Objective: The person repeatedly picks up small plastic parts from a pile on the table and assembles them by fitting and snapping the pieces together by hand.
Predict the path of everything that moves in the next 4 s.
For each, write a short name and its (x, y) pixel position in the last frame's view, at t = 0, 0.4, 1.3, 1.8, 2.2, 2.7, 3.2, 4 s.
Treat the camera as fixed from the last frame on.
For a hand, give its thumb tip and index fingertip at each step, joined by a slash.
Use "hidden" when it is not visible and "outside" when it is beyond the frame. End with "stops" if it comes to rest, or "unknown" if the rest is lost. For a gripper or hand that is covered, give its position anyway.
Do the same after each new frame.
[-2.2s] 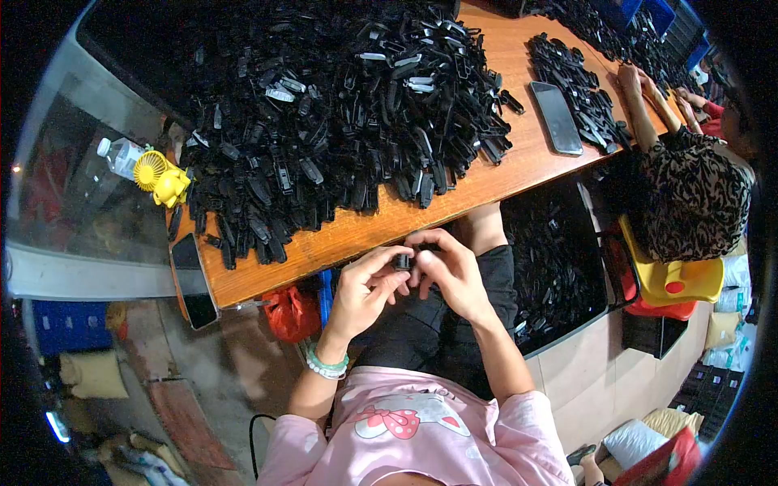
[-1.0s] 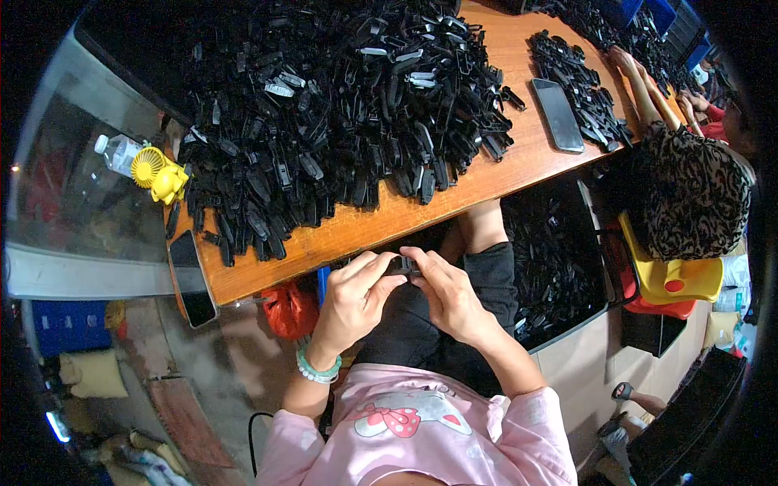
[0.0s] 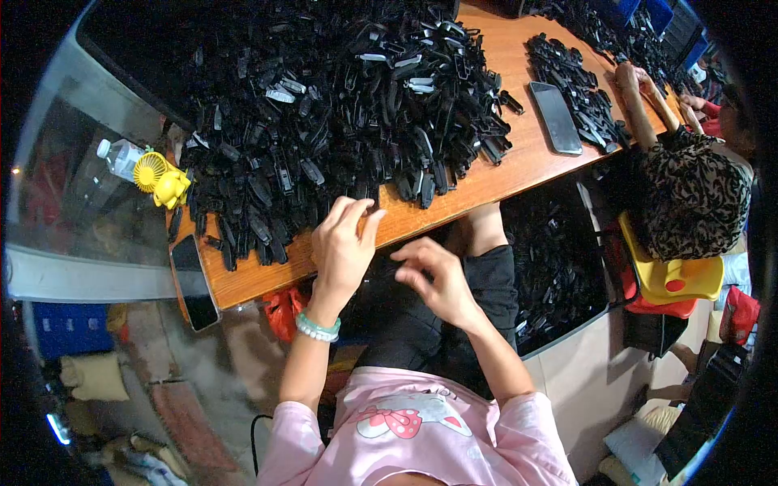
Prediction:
black plastic clip cover: hidden (369, 210) (409, 237) (414, 256) (398, 262) (398, 274) (390, 253) hidden
black plastic clip base: hidden hidden (425, 236) (427, 249) (417, 261) (413, 275) (400, 262) hidden
left hand: (378, 210)/(369, 204) (374, 216)/(363, 217) (404, 251)/(399, 219) (412, 268)/(417, 241) (399, 268)/(389, 250) (403, 278)/(390, 260) (393, 257)/(389, 236) (338, 154)/(339, 148)
right hand: (402, 266)/(400, 253) (470, 169)/(473, 157) (433, 236)/(433, 212) (434, 250)/(421, 230) (427, 272)/(413, 233) (429, 287)/(411, 252) (411, 275)/(403, 234) (476, 165)/(476, 157)

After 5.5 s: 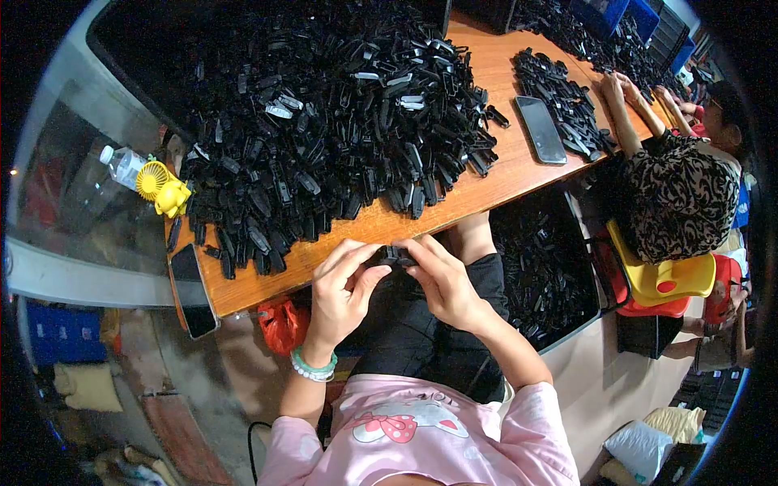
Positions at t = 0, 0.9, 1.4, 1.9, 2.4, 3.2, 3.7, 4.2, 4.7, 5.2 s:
black plastic clip cover: (387, 255) (386, 287) hidden hidden hidden hidden hidden hidden hidden hidden
black plastic clip base: (404, 256) (390, 290) hidden hidden hidden hidden hidden hidden hidden hidden
black plastic clip cover: hidden hidden hidden (365, 237) (356, 238) (399, 264) (399, 272) (406, 278) (397, 271) hidden
black plastic clip base: hidden hidden hidden hidden hidden (414, 264) (416, 274) (421, 279) (405, 279) hidden
left hand: (384, 260)/(375, 242) (367, 256)/(370, 245) (335, 190)/(349, 176) (371, 241)/(371, 229) (363, 232)/(353, 241) (401, 273)/(393, 255) (399, 279)/(389, 258) (408, 285)/(396, 266) (400, 276)/(396, 258) (379, 215)/(368, 205)
right hand: (408, 268)/(399, 237) (392, 290)/(393, 273) (485, 174)/(489, 154) (477, 156)/(479, 149) (493, 161)/(496, 149) (416, 274)/(408, 245) (417, 279)/(413, 254) (419, 286)/(416, 261) (400, 289)/(405, 250) (396, 286)/(394, 268)

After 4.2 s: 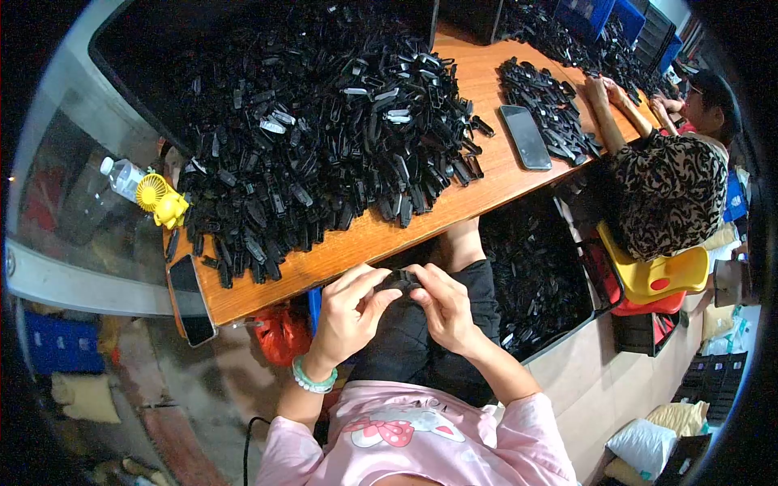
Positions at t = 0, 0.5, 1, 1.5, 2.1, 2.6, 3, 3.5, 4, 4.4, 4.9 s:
black plastic clip cover: hidden hidden hidden hidden (358, 240) (378, 269) (374, 273) (396, 272) hidden hidden hidden
black plastic clip base: hidden hidden hidden hidden (401, 229) (393, 269) (397, 273) (401, 277) hidden hidden hidden
black plastic clip cover: hidden hidden hidden hidden hidden hidden hidden hidden hidden (352, 219) (342, 235)
black plastic clip base: hidden hidden hidden hidden hidden hidden hidden hidden hidden (416, 138) (392, 210)
left hand: (397, 287)/(385, 270) (389, 280)/(386, 263) (368, 223)/(358, 214) (359, 196)/(346, 187) (367, 241)/(362, 214) (377, 276)/(371, 259) (382, 272)/(377, 254) (379, 271)/(390, 257) (361, 205)/(346, 196) (359, 218)/(341, 211) (348, 241)/(345, 225)
right hand: (408, 288)/(405, 265) (390, 292)/(394, 255) (387, 290)/(384, 273) (393, 134)/(397, 129) (411, 221)/(392, 211) (394, 279)/(385, 251) (386, 288)/(382, 250) (400, 271)/(401, 261) (396, 153)/(393, 136) (411, 143)/(408, 131) (398, 214)/(391, 193)

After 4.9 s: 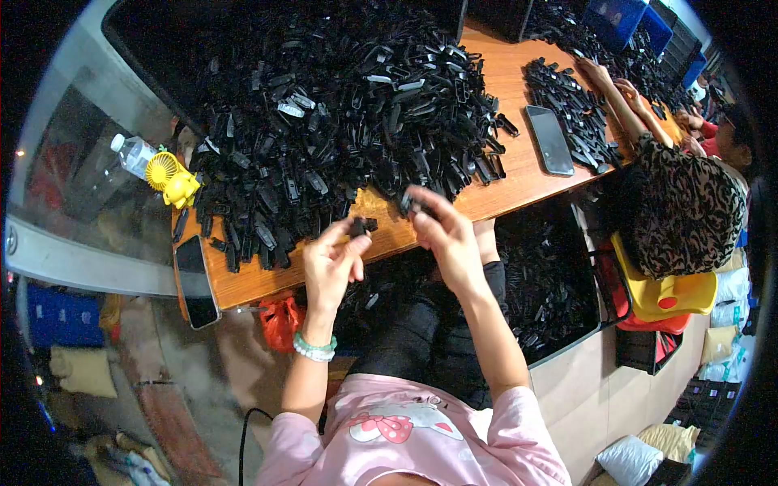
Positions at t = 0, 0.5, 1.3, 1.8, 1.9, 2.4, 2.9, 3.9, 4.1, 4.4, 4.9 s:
black plastic clip cover: (356, 227) (380, 268) (389, 272) (410, 290) (411, 290) hidden hidden hidden hidden hidden hidden
black plastic clip base: (411, 205) (397, 269) (396, 274) (414, 293) (414, 294) hidden hidden hidden hidden hidden hidden
black plastic clip cover: (370, 225) (370, 225) (370, 225) (370, 225) (370, 225) (364, 224) (347, 225) (383, 265) stops
left hand: (362, 234)/(360, 217) (381, 275)/(372, 252) (402, 272)/(398, 252) (409, 296)/(410, 271) (409, 297)/(409, 270) (360, 230)/(360, 214) (334, 222)/(342, 211) (391, 275)/(378, 256) (391, 273)/(380, 259) (379, 265)/(378, 241) (370, 260)/(379, 241)
right hand: (417, 210)/(411, 188) (401, 280)/(391, 250) (410, 285)/(397, 252) (406, 299)/(417, 280) (406, 300)/(414, 279) (461, 164)/(461, 156) (459, 131)/(466, 129) (408, 282)/(396, 250) (404, 281)/(391, 246) (392, 275)/(395, 233) (394, 271)/(400, 253)

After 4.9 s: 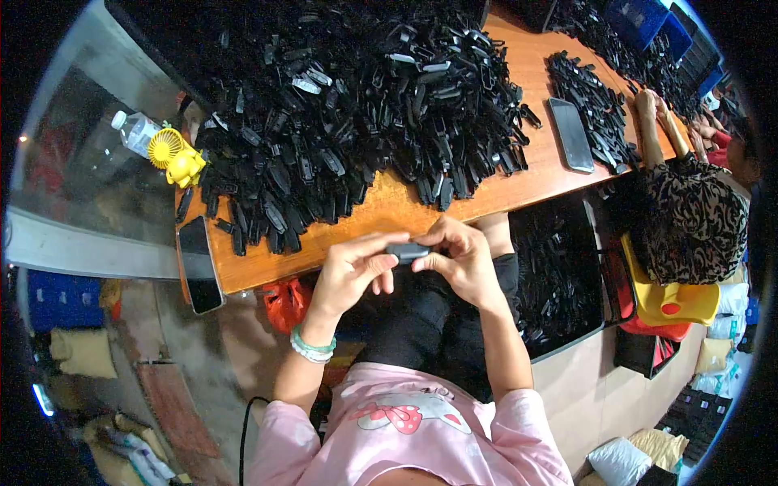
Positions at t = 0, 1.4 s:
left hand: (390, 248)/(399, 229) (393, 199)/(382, 196)
right hand: (413, 260)/(421, 242) (450, 122)/(441, 115)

